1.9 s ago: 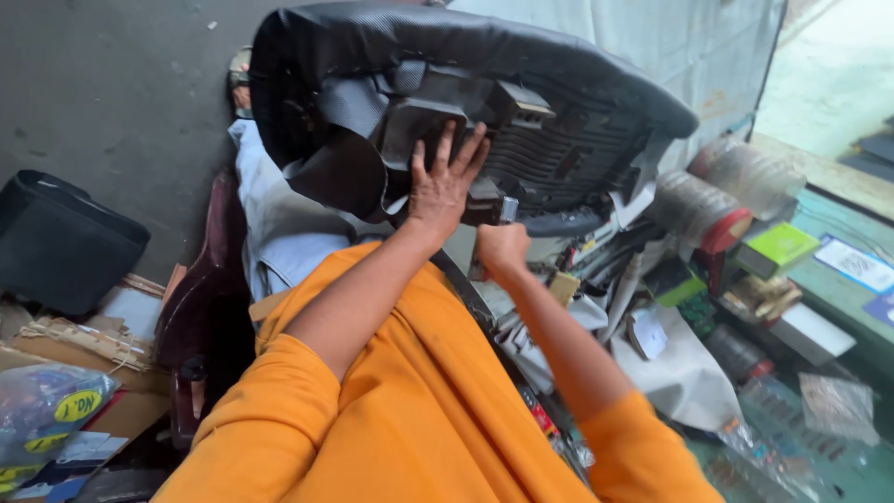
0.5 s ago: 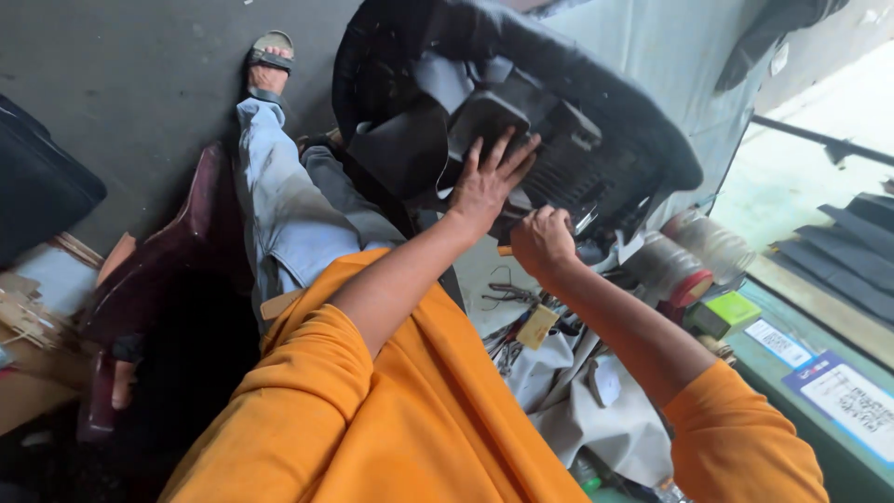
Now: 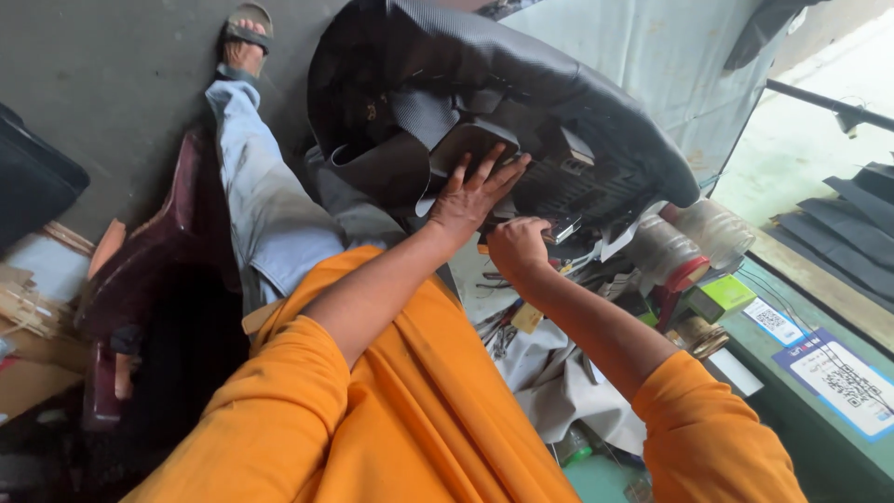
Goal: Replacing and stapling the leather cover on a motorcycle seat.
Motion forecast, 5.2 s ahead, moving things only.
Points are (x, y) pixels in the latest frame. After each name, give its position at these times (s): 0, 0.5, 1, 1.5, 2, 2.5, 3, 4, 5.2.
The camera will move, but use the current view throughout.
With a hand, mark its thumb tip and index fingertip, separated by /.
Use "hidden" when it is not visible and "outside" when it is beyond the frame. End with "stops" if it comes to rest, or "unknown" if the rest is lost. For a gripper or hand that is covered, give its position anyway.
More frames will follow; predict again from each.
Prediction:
black motorcycle seat with leather cover: (503, 126) (507, 137) (533, 158) (575, 180) (586, 176) (576, 159) (571, 169) (578, 176) (570, 176)
metal staple gun: (545, 233) (549, 242) (480, 316) (533, 264) (533, 264) (533, 264) (533, 264) (533, 264) (542, 261)
left hand: (483, 188)/(524, 165) (488, 196)/(524, 160) (494, 229)/(533, 166) (459, 225)/(467, 203) (478, 206)/(482, 192) (488, 206)/(490, 183) (472, 194)/(468, 188) (471, 190)/(466, 181) (469, 189)/(488, 198)
right hand: (507, 241)/(519, 235) (532, 270)/(536, 251) (489, 330)/(490, 319) (494, 285)/(510, 273) (506, 252)/(517, 242) (478, 204)/(490, 199) (480, 204)/(491, 205) (493, 217)/(503, 213) (504, 264)/(536, 253)

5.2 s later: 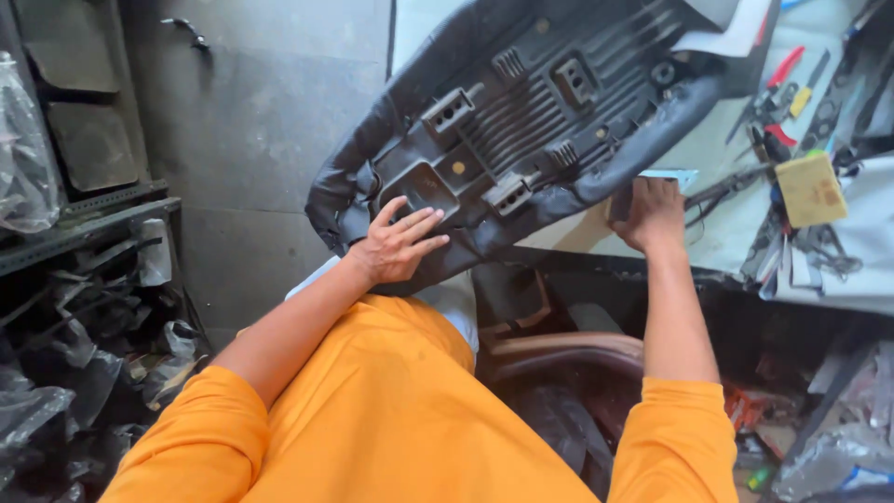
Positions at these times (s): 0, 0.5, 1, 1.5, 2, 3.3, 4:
black motorcycle seat with leather cover: (510, 133) (519, 133) (527, 138) (512, 128) (506, 139) (516, 119) (621, 127)
metal staple gun: (654, 184) (474, 298) (463, 269) (466, 257) (483, 261) (647, 194) (699, 188)
left hand: (422, 251)/(444, 240) (426, 250)/(441, 241) (433, 250)/(439, 241) (434, 249)/(439, 242) (431, 249)/(440, 240) (318, 170)/(336, 181) (489, 238)/(459, 245)
right hand: (608, 229)/(637, 185) (473, 324)/(471, 298) (462, 294)/(469, 269) (457, 278)/(470, 270) (490, 280)/(489, 269) (602, 215)/(619, 214) (552, 288)/(613, 261)

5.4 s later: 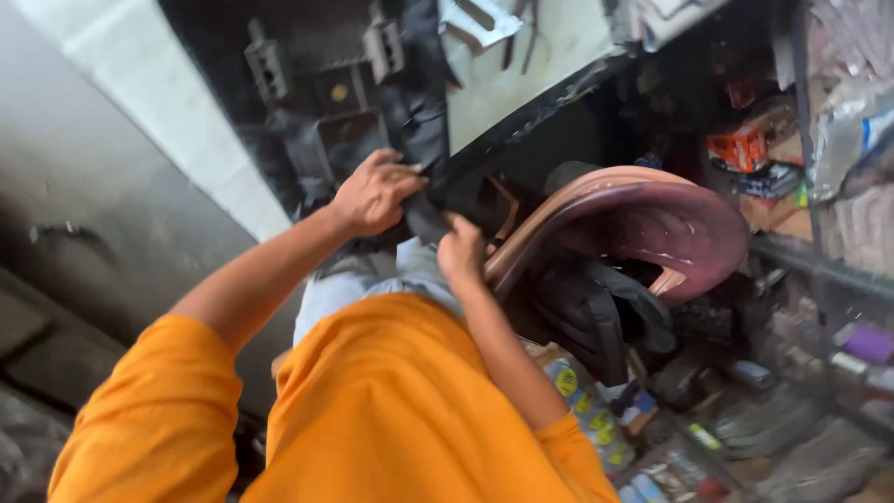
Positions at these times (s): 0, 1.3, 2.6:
black motorcycle seat with leather cover: (328, 63) (276, 64) (311, 191)
left hand: (395, 208)/(419, 185) (389, 256)/(372, 242) (311, 291)/(308, 285)
right hand: (450, 234)/(443, 214) (390, 206)/(409, 219) (348, 211)/(297, 189)

